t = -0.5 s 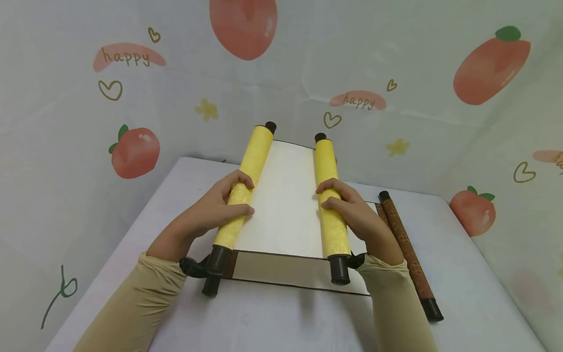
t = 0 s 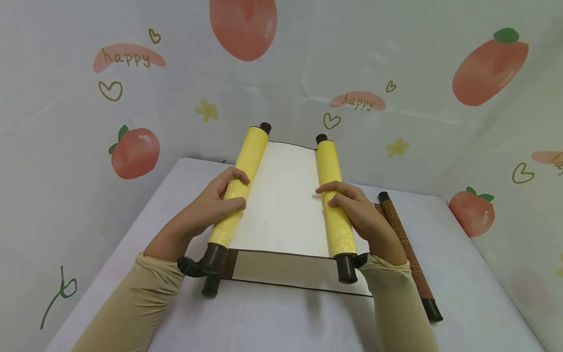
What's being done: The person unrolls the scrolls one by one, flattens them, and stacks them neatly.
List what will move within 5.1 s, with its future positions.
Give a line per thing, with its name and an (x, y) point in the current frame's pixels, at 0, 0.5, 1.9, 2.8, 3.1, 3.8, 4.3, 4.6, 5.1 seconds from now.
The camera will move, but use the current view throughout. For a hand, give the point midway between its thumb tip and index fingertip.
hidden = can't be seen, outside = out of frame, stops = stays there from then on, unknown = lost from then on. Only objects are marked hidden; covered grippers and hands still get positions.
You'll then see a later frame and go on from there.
left hand: (244, 195) (241, 196) (233, 190) (233, 190) (228, 187) (227, 187) (221, 182) (222, 180) (225, 186)
right hand: (322, 198) (321, 197) (334, 194) (333, 196) (335, 194) (337, 193) (348, 190) stops

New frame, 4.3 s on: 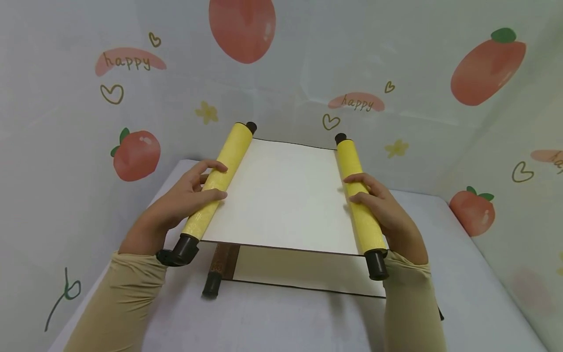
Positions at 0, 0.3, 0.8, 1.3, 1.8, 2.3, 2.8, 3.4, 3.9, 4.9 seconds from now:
yellow scroll with black end caps: (288, 194) (289, 192) (291, 192) (293, 191) (293, 192) (294, 193) (295, 195) (297, 196) (295, 195) (299, 196)
left hand: (221, 183) (221, 182) (225, 187) (215, 180) (218, 187) (208, 182) (209, 185) (205, 184) (194, 173) (192, 172)
right hand: (347, 190) (352, 189) (349, 189) (365, 186) (360, 187) (372, 185) (369, 186) (380, 185) (392, 184) (402, 186)

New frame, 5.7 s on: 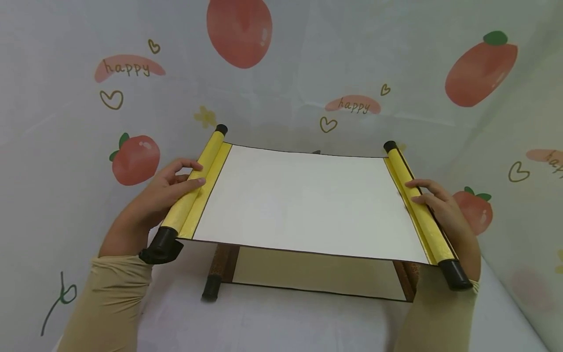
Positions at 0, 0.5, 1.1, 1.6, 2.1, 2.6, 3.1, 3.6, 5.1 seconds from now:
yellow scroll with black end caps: (306, 200) (305, 201) (306, 201) (305, 208) (308, 205) (311, 209) (326, 226) (335, 232) (332, 238)
left hand: (198, 175) (192, 175) (192, 176) (194, 177) (195, 179) (206, 186) (226, 203) (241, 215) (240, 227)
right hand: (410, 190) (417, 190) (414, 192) (417, 195) (416, 196) (418, 200) (428, 211) (435, 217) (429, 219)

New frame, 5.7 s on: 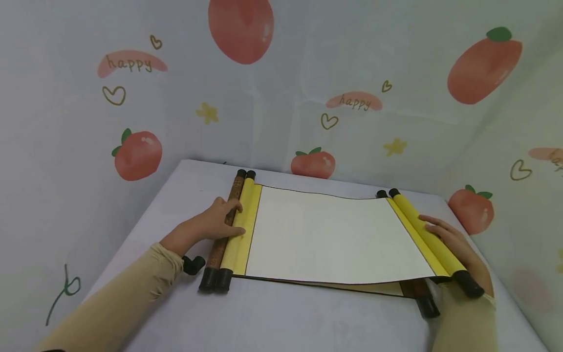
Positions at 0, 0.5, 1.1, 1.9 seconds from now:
right hand: (426, 221) (422, 230) (426, 253) unknown

